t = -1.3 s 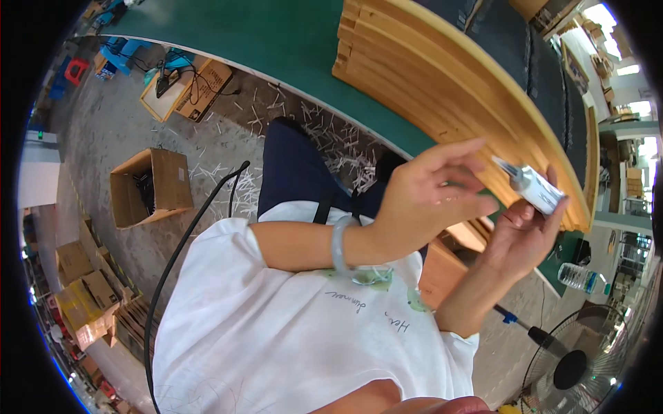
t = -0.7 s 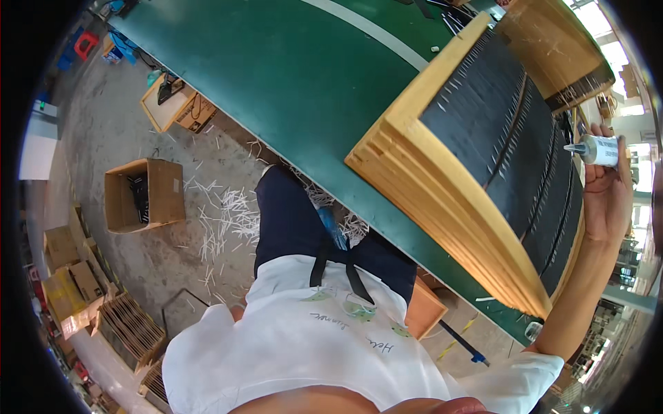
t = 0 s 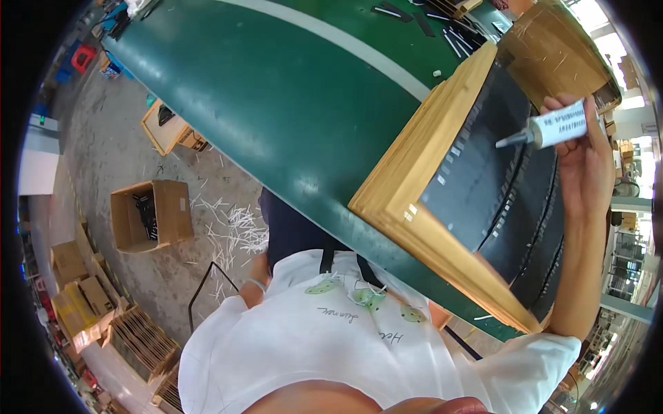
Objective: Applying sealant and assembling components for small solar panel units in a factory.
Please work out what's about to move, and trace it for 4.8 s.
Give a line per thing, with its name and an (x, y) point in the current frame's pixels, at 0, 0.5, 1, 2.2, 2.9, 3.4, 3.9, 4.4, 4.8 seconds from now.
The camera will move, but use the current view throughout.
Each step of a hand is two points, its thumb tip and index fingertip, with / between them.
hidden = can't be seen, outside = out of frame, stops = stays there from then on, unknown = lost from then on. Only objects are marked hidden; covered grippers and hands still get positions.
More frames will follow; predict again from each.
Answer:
white sealant tube with nozzle: (557, 126) (547, 120) (508, 122) (506, 127) (508, 125) (513, 121) (518, 117) (521, 114) (525, 110)
left hand: (263, 253)/(266, 252) (469, 319)/(481, 279) (488, 281)/(469, 206) (493, 273)/(466, 206) (496, 272)/(465, 207) stops
right hand: (590, 102)/(560, 94) (583, 96)/(549, 88) (536, 87)/(505, 85) (532, 91)/(503, 96) (535, 91)/(507, 93) (542, 89)/(515, 90) (547, 87)/(519, 87) (550, 84)/(524, 85) (552, 85)/(527, 82)

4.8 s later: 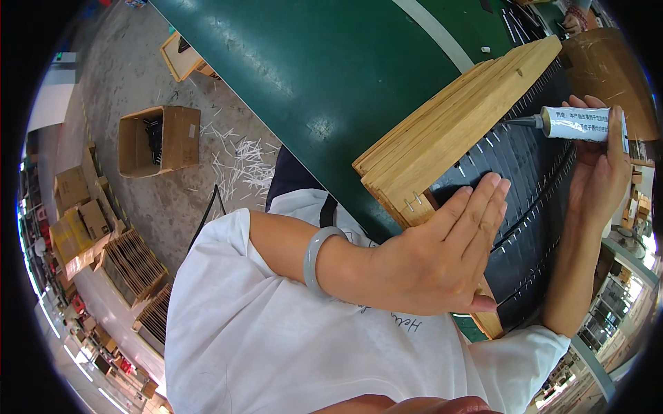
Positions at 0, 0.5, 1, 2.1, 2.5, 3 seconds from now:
white sealant tube with nozzle: (576, 123) (579, 121) (587, 120) (577, 105) stops
left hand: (497, 296)/(483, 209) (498, 298)/(483, 209) (484, 303)/(499, 205) unknown
right hand: (613, 111)/(586, 94) (618, 110)/(589, 95) (622, 112)/(597, 97) (612, 91)/(587, 80) stops

